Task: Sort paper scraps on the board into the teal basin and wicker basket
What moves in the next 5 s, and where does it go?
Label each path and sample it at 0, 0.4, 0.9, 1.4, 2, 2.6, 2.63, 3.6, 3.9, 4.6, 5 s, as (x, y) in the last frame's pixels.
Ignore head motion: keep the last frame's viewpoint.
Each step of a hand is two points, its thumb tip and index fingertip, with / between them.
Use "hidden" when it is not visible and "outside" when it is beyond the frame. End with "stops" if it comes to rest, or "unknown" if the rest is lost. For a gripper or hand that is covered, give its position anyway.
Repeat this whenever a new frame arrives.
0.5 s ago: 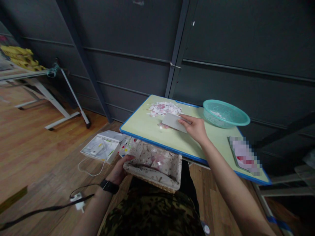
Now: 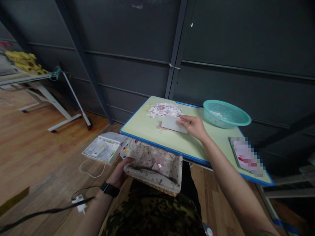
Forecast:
white plastic scraper: (174, 124) (171, 122) (175, 124) (164, 132) (176, 125) (175, 127) (173, 128) (180, 125) (178, 126) (186, 125) (182, 127)
fabric-lined wicker basket: (155, 168) (155, 169) (155, 171) (146, 165) (148, 167) (150, 166) stops
right hand: (179, 122)/(177, 117) (175, 119)/(173, 114) (180, 120)/(178, 116) (167, 128)/(163, 126) (179, 120)/(178, 117) (178, 123)/(176, 121) (177, 124)/(175, 122) (184, 120)/(184, 118) (182, 121)/(181, 119) (190, 118)/(189, 118) (185, 121)/(183, 120)

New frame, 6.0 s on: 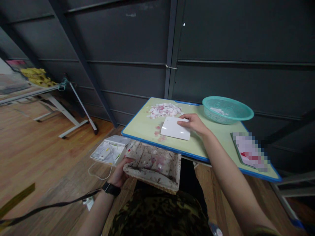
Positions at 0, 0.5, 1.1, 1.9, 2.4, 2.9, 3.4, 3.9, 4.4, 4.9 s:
white plastic scraper: (176, 128) (177, 128) (177, 133) (171, 128) (170, 128) (172, 127) (177, 128) (173, 129) (169, 129) (170, 125)

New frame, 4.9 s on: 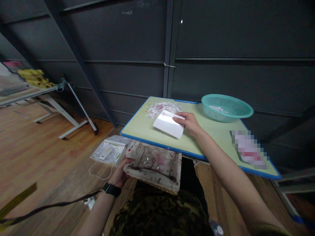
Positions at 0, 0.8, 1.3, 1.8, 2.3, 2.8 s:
white plastic scraper: (169, 124) (186, 117) (184, 117) (180, 126) stops
small pile of translucent pink scraps: hidden (168, 126) (168, 126) (163, 126) (161, 127) (163, 129)
right hand: (174, 120)/(173, 118) (191, 113)/(191, 111) (189, 112)/(190, 110) (179, 116)/(183, 121) (178, 120)/(181, 120) (180, 119)/(183, 120)

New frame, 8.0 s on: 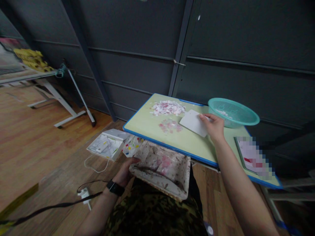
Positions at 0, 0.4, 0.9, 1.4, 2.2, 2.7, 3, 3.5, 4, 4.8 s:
white plastic scraper: (194, 123) (194, 122) (187, 125) (172, 140) (181, 123) (186, 122) (179, 120) (186, 121) (175, 118) (194, 135)
right hand: (200, 116)/(200, 117) (200, 116)/(199, 117) (194, 123)/(192, 121) (176, 134)/(175, 133) (186, 120)/(186, 118) (191, 120)/(190, 119) (183, 118)/(182, 116) (192, 120)/(191, 118) (180, 118)/(178, 116) (203, 138)/(200, 136)

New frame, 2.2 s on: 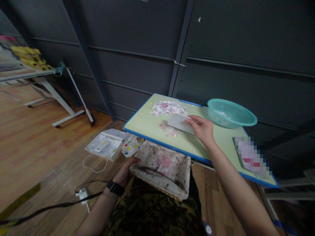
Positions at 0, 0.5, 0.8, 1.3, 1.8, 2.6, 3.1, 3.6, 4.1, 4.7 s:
white plastic scraper: (181, 123) (186, 123) (179, 120) (185, 121) (175, 118) (193, 136) (193, 145) (192, 139) (193, 139) (193, 142)
right hand: (186, 120)/(186, 118) (191, 121)/(190, 119) (183, 119)/(181, 116) (192, 121)/(190, 119) (179, 119)/(177, 116) (202, 138)/(200, 136) (203, 148)/(200, 145) (202, 143)/(198, 140) (204, 143)/(200, 140) (203, 145)/(200, 143)

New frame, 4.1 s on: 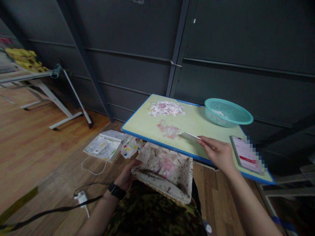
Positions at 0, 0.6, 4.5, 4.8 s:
right hand: (201, 142)/(198, 139) (201, 145)/(197, 142) (197, 133)/(196, 131) (194, 133)/(192, 132)

